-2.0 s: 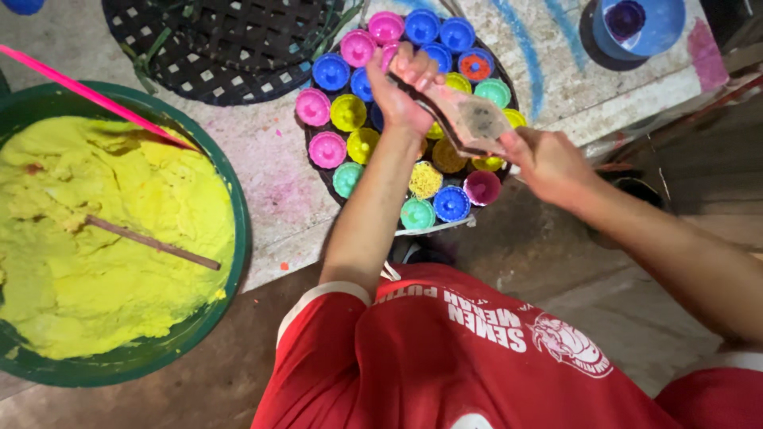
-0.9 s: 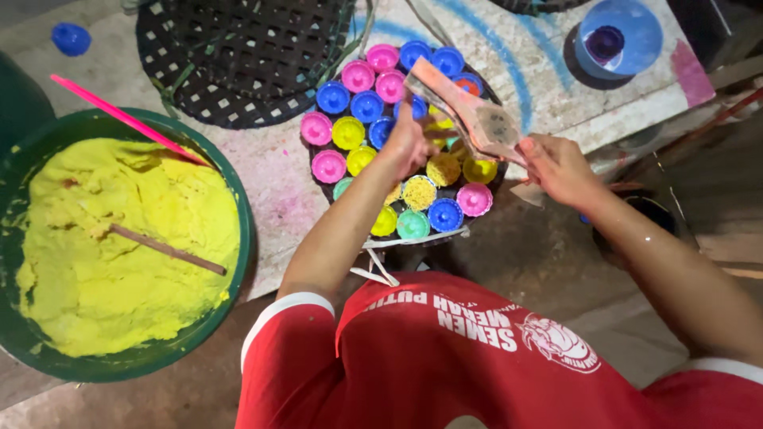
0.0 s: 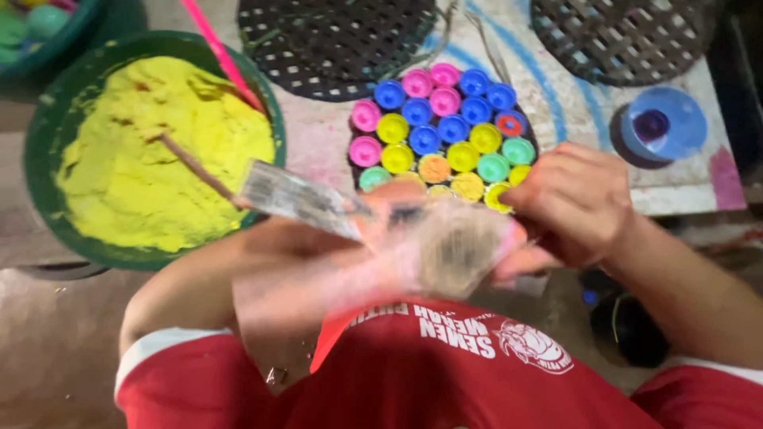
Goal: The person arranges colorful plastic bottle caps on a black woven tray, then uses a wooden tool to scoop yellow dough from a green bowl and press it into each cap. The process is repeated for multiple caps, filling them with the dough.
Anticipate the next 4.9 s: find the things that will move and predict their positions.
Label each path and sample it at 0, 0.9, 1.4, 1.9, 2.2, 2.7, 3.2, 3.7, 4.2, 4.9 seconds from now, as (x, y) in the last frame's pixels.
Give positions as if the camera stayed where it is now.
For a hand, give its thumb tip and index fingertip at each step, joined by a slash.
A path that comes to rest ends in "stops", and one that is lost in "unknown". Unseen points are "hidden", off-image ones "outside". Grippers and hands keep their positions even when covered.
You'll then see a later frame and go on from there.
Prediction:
wooden dough press with brass cylinder: (435, 244) (90, 315) (3, 289) (9, 281) outside (38, 242) (40, 239) (52, 244) (66, 240) (50, 240)
long wooden spatula: (197, 168) (209, 158) (217, 152) (187, 185) (172, 215) (191, 160) (174, 178) (183, 162) (178, 174) (156, 211)
left hand: (425, 284)/(451, 251) (71, 380)/(137, 320) (55, 283)/(1, 275) (58, 273)/(11, 267) outside (85, 261)/(30, 229) (99, 261)/(36, 223) (80, 252)/(45, 215) (92, 249)/(49, 217) (92, 256)/(28, 207)
right hand: (489, 277)/(509, 187) (137, 187)/(97, 187) (196, 175)/(202, 165) (170, 212)/(134, 198) (145, 238)/(112, 230) (127, 215)/(107, 217) (91, 261)/(65, 246) (98, 226)/(70, 211) (99, 248)/(82, 234) (61, 274)/(23, 255)

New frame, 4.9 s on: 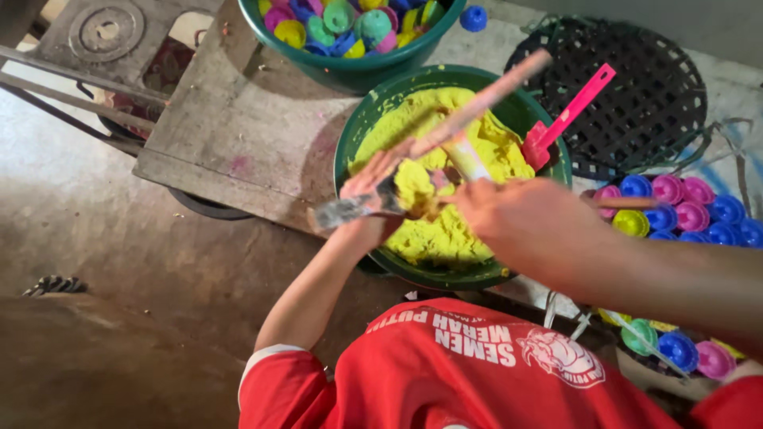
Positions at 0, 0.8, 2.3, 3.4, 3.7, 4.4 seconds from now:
wooden dough press with brass cylinder: (411, 173) (353, 147) (653, 298) outside outside outside
long wooden spatula: (536, 201) (556, 189) (454, 196) stops
left hand: (431, 202)/(414, 141) (386, 153)/(370, 124) (611, 317)/(608, 280) (566, 356)/(568, 349) (522, 360)/(525, 359) (585, 316)/(585, 310)
right hand: (486, 219)/(460, 187) (526, 203)/(495, 173) (744, 298)/(761, 245) outside outside/(744, 386) outside/(715, 374)

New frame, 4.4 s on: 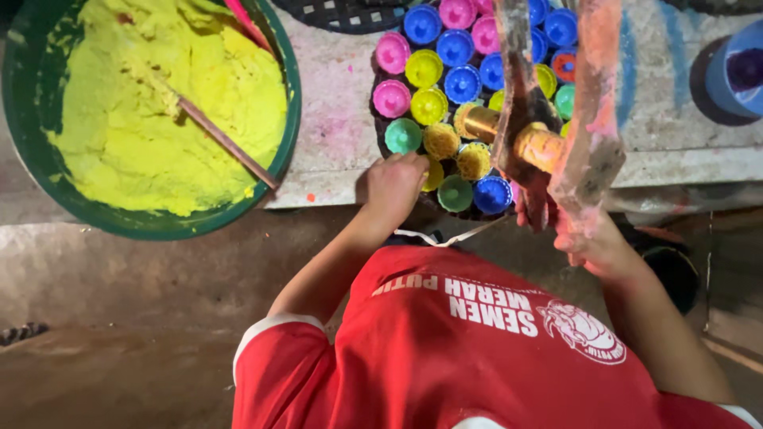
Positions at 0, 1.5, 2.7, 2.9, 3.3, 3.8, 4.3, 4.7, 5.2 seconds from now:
wooden dough press with brass cylinder: (560, 143) (470, 133) (483, 120) (492, 124) (529, 103) (526, 148) (514, 146) (514, 150) (515, 142)
left hand: (425, 179)/(421, 174) (366, 59)/(384, 59) (392, 38)/(416, 35) (388, 56)/(422, 59) (432, 174)/(427, 137) (426, 55)/(464, 73) (423, 65)/(443, 90) (427, 73)/(447, 96) (430, 63)/(445, 85)
right hand: (558, 243)/(527, 187) (507, 161)/(494, 187) (524, 147)/(510, 175) (535, 147)/(514, 175) (573, 135)/(534, 148) (573, 159)/(553, 204) (547, 166)/(535, 171) (550, 166)/(542, 184) (548, 162)/(542, 179)

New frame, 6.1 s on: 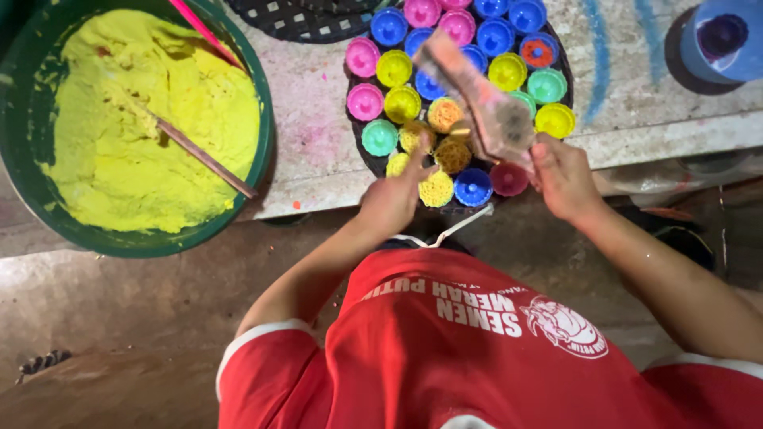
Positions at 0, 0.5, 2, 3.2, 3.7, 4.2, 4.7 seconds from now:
wooden dough press with brass cylinder: (498, 119) (356, 282) outside outside outside outside outside
long wooden spatula: (194, 149) (194, 149) (204, 101) (204, 107) (234, 100) (255, 110) (199, 151)
left hand: (422, 190)/(426, 145) (388, 304)/(418, 261) (29, 249)/(6, 240) (4, 259)/outside outside outside outside
right hand: (537, 143)/(536, 169) (422, 315)/(416, 195) (129, 153)/(113, 141) (45, 203)/(14, 198) (18, 235)/outside (60, 231)/outside (119, 231)/(50, 209)

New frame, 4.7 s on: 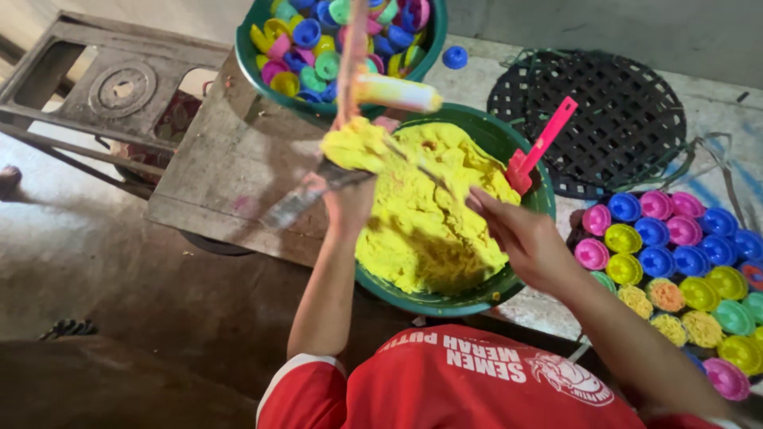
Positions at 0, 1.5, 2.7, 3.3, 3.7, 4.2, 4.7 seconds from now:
wooden dough press with brass cylinder: (346, 141) (382, 186) (394, 187) (338, 152) (357, 145) (576, 223) (714, 328)
long wooden spatula: (465, 199) (561, 200) (493, 221) (423, 219) (433, 200) (453, 171) (453, 171)
left hand: (380, 144)/(362, 121) (397, 208)/(395, 180) (409, 217)/(410, 171) (374, 156)/(369, 123) (378, 158)/(372, 127) (513, 277)/(530, 246) (687, 342)/(702, 302)
right hand: (485, 219)/(467, 187) (521, 216)/(507, 197) (438, 215)/(432, 195) (429, 219)/(419, 189) (451, 212)/(443, 188) (710, 172)/(626, 96) outside

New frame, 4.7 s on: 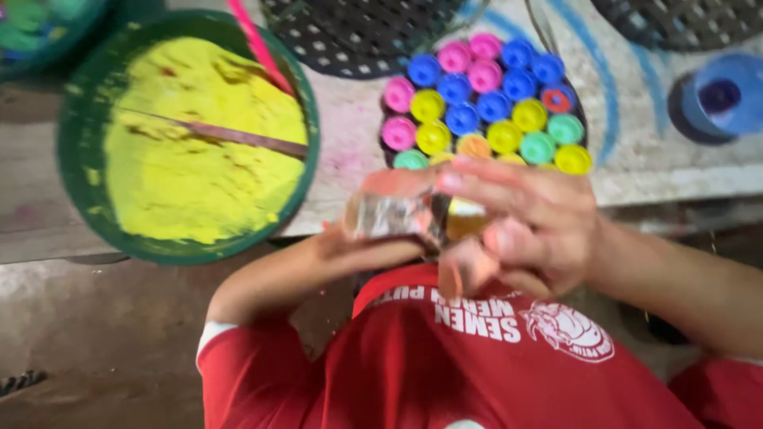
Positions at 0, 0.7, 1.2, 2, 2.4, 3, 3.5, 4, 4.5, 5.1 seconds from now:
wooden dough press with brass cylinder: (453, 224) (565, 207) (526, 183) (517, 175) (519, 168) (532, 191) (584, 167) (567, 164) (540, 161) (540, 163)
left hand: (460, 234)/(464, 187) (457, 116)/(507, 91) (438, 110)/(451, 120) (430, 95)/(446, 106) (443, 89)/(458, 100) (443, 120)/(480, 135) (478, 199)/(485, 157) (475, 93)/(502, 110) (458, 97)/(476, 117) (461, 102)/(479, 119)
right hand: (486, 235)/(503, 199) (622, 231)/(591, 255) (567, 209)/(555, 235) (553, 196)/(541, 221) (561, 191)/(553, 216) (583, 207)/(568, 236) (633, 195)/(585, 204) (610, 176)/(600, 219) (575, 175)/(582, 203) (578, 172)/(586, 205)

